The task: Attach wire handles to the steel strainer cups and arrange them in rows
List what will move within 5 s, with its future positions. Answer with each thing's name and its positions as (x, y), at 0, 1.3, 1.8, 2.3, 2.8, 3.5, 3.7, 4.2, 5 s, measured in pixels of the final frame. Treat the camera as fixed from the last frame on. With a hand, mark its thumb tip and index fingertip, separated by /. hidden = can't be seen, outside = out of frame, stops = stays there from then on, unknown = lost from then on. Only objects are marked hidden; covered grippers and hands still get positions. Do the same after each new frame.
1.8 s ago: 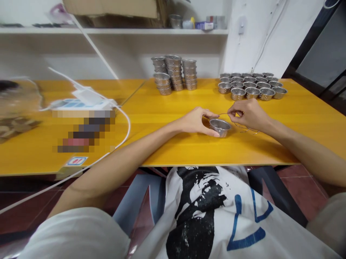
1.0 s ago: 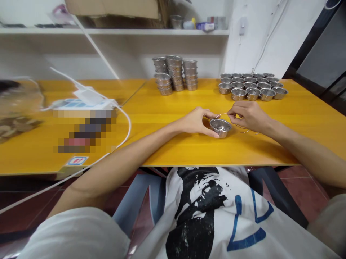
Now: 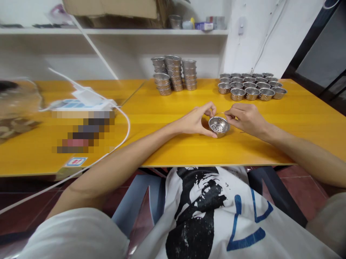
steel strainer cup: (219, 127) (214, 127) (214, 128) (215, 127) (216, 126) (216, 125) (215, 125) (214, 117) (218, 98)
curved wire handle: (222, 117) (218, 124) (218, 125) (219, 125) hidden hidden hidden hidden hidden
left hand: (219, 140)/(216, 117) (214, 140)/(218, 124) (214, 140)/(218, 124) (214, 140)/(216, 124) (214, 140)/(219, 119) (214, 137)/(214, 128) (214, 137)/(209, 127) unknown
right hand: (225, 115)/(226, 121) (220, 132)/(221, 130) (218, 133)/(223, 131) (219, 130)/(222, 130) (218, 124)/(222, 115) (216, 123)/(217, 118) (217, 123)/(217, 117) (215, 124)/(218, 114) (250, 85)/(248, 87)

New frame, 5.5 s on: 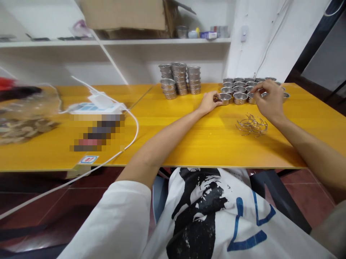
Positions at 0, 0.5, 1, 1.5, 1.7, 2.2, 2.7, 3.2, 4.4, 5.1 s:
steel strainer cup: (168, 83) (168, 83) (168, 83) (168, 83) (169, 84) (164, 83) (164, 83) (213, 107) (213, 127) (214, 129)
left hand: (223, 104)/(219, 99) (224, 103)/(222, 99) (225, 92)/(220, 88) (191, 76)/(186, 74) (174, 83)/(164, 79) (170, 87)/(163, 87) (175, 83)/(163, 89) (214, 117)/(204, 108) (208, 139)/(220, 120) (209, 141)/(221, 124)
right hand: (256, 91)/(250, 93) (250, 94)/(247, 97) (253, 94)/(249, 96) (246, 99)/(242, 101) (242, 104)/(237, 106) (242, 107)/(238, 110) (238, 110)/(236, 112) (257, 122)/(250, 111) (243, 130)/(243, 126) (236, 134)/(238, 135)

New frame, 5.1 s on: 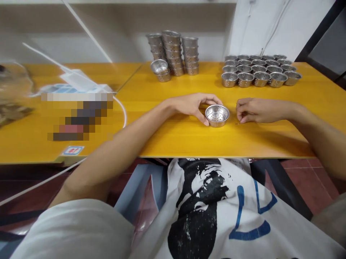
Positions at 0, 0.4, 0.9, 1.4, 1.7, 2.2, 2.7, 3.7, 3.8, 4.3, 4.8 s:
steel strainer cup: (217, 115) (217, 116) (216, 116) (222, 119) (222, 119) (224, 121) (227, 121) (227, 121) (227, 121) (222, 119) (217, 118)
curved wire handle: (237, 110) (232, 111) (232, 101) (228, 99) (230, 93) (229, 94) (224, 110) (227, 108) (227, 108) (226, 114) (222, 115)
left hand: (210, 129)/(223, 109) (208, 129)/(223, 110) (209, 128)/(223, 111) (214, 133)/(224, 115) (213, 133)/(226, 114) (213, 132)/(233, 102) (217, 134)/(235, 106) (222, 133)/(222, 117) (222, 133)/(224, 120) (216, 130)/(223, 119) (214, 132)/(224, 118)
right hand: (239, 121)/(241, 123) (234, 115)/(232, 114) (238, 99)/(235, 101) (228, 110)/(220, 113) (229, 107)/(220, 111) (233, 92)/(226, 94) (228, 109)/(224, 112) (224, 107)/(224, 107) (223, 106)/(224, 106) (229, 115)/(225, 114) (220, 126)/(227, 121)

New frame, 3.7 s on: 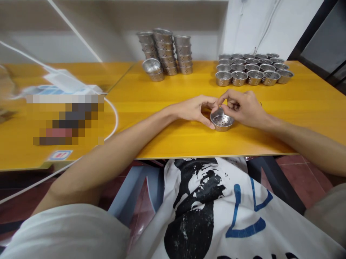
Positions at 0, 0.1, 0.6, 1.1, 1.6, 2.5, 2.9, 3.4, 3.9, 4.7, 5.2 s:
steel strainer cup: (222, 119) (221, 120) (216, 118) (211, 117) (211, 117) (221, 105) (220, 104) (218, 102) (218, 94) (286, 85) (288, 84)
curved wire handle: (221, 106) (221, 107) (220, 113) (216, 114) (216, 113) hidden hidden hidden hidden hidden hidden
left hand: (216, 132)/(216, 117) (217, 132)/(218, 119) (210, 129)/(218, 118) (208, 132)/(218, 117) (209, 131)/(216, 117) (224, 116)/(228, 102) (219, 115)/(225, 102) (218, 111)/(218, 102) (221, 110)/(219, 94) (209, 105)/(213, 92) (198, 82)/(196, 74)
right hand: (218, 105)/(218, 106) (217, 105)/(218, 105) (222, 114)/(219, 113) (215, 125)/(221, 120) (215, 120)/(221, 121) (217, 106)/(220, 95) (221, 108)/(218, 92) (218, 107)/(217, 88) (217, 105)/(220, 105) (279, 92)/(287, 94) (278, 71)/(287, 70)

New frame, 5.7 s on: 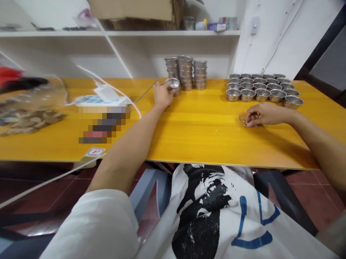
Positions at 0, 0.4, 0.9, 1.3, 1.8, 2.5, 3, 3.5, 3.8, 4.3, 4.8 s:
steel strainer cup: (171, 78) (168, 73) (224, 118) (227, 126) (229, 129) (232, 131) (235, 131) (235, 129) (234, 128) (228, 125) (226, 126)
curved wire handle: hidden (248, 116) (246, 109) (251, 103) (234, 118) (231, 124) (231, 120) (236, 116) (231, 120) (228, 123) (228, 124)
right hand: (245, 127)/(250, 124) (246, 118)/(251, 119) (247, 104)/(248, 106) (256, 84)/(256, 93) (232, 116)/(233, 119) (229, 123)/(230, 124) (225, 119)/(232, 117) (228, 109)/(235, 111) (228, 113)/(232, 118) (227, 127)/(227, 125) (227, 130)/(232, 130)

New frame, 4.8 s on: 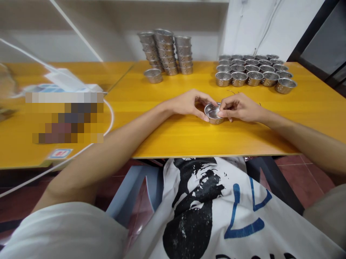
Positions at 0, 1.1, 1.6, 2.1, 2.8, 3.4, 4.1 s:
steel strainer cup: (215, 114) (219, 108) (223, 107) (221, 106) (220, 104) (223, 101) hidden
left hand: (210, 124)/(217, 108) (219, 121)/(220, 99) (221, 121)/(225, 102) (216, 110)/(220, 103) (214, 107)/(215, 103) (213, 104)/(219, 102) (209, 104)/(217, 93)
right hand: (216, 119)/(222, 118) (219, 98)/(220, 98) (220, 104)/(221, 100) (219, 96)/(221, 97) (219, 97)/(220, 95) (223, 95)/(220, 91) unknown

